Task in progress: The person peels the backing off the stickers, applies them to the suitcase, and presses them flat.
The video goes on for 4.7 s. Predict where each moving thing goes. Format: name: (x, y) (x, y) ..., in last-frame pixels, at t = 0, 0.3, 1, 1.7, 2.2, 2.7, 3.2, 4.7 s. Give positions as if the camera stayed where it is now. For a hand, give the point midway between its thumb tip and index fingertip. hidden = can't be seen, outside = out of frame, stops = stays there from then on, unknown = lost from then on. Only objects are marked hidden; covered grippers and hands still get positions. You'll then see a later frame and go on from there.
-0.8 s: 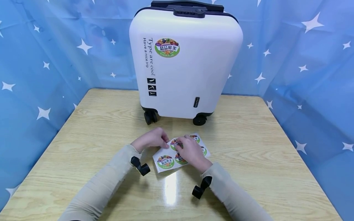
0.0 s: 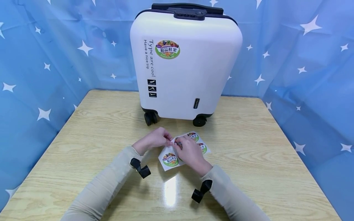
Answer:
oval fruit sticker: (179, 142) (180, 141) (181, 140) (182, 138) (183, 138) (185, 140) (188, 139) (185, 129)
oval fruit sticker: (192, 137) (189, 133) (190, 133) (196, 135) (196, 136) (194, 136) hidden (193, 145)
left hand: (176, 144) (178, 143) (179, 142) (176, 141) (175, 140) (172, 140) (172, 141) (185, 127)
right hand: (178, 144) (179, 144) (182, 145) (187, 143) (190, 143) (193, 142) (198, 139) (193, 130)

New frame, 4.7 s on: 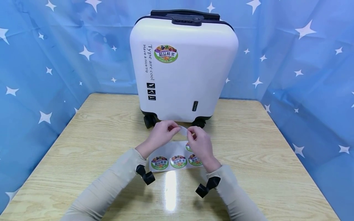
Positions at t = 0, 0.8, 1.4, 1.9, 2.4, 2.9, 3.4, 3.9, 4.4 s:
oval fruit sticker: (184, 131) (181, 124) (181, 126) (180, 131) (180, 133) (181, 130) (182, 127) (182, 123) (184, 117)
left hand: (184, 129) (182, 126) (180, 127) (180, 131) (180, 132) (180, 130) (180, 126) (180, 122) (180, 117)
right hand: (192, 132) (186, 133) (186, 134) (191, 130) (191, 134) (192, 132) (194, 128) (194, 123) (195, 117)

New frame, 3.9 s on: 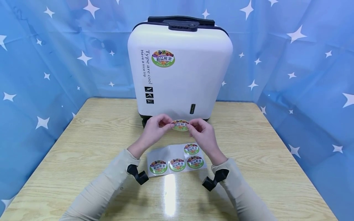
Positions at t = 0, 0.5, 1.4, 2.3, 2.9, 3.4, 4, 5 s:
oval fruit sticker: (180, 125) (181, 119) (185, 106) (185, 97) (186, 91) (187, 85) (187, 81) (189, 70)
left hand: (178, 124) (178, 119) (181, 106) (181, 96) (183, 89) (184, 83) (184, 77) (185, 66)
right hand: (192, 125) (192, 119) (197, 107) (197, 98) (199, 91) (199, 86) (200, 81) (201, 70)

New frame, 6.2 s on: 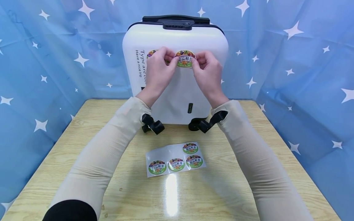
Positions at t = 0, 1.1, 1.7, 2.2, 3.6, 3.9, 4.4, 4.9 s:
left hand: (182, 55) (181, 55) (178, 58) (177, 63) (174, 58) (180, 54) (177, 53) (174, 59)
right hand: (197, 58) (199, 57) (201, 60) (200, 63) (206, 58) (198, 54) (201, 54) (203, 61)

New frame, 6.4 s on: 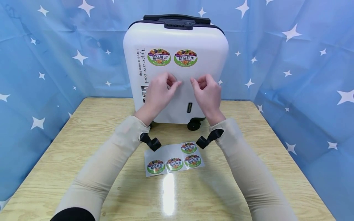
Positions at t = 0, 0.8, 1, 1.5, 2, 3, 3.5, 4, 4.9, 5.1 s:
left hand: (182, 82) (184, 100) (183, 104) (181, 112) (181, 120) (183, 136) (183, 143) (183, 150) stops
right hand: (198, 80) (198, 97) (198, 101) (198, 112) (197, 121) (194, 138) (194, 145) (192, 148) stops

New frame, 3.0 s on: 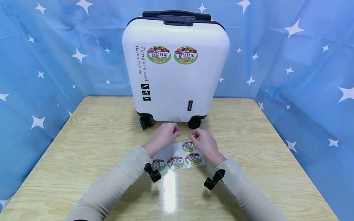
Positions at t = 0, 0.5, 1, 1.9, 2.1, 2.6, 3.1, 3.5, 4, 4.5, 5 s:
left hand: (184, 134) (184, 142) (184, 148) (184, 147) (184, 146) (186, 142) (190, 141) stops
right hand: (195, 136) (194, 143) (193, 146) (191, 148) (191, 147) (191, 148) (192, 146) (192, 148) (192, 147) (194, 147) (197, 146)

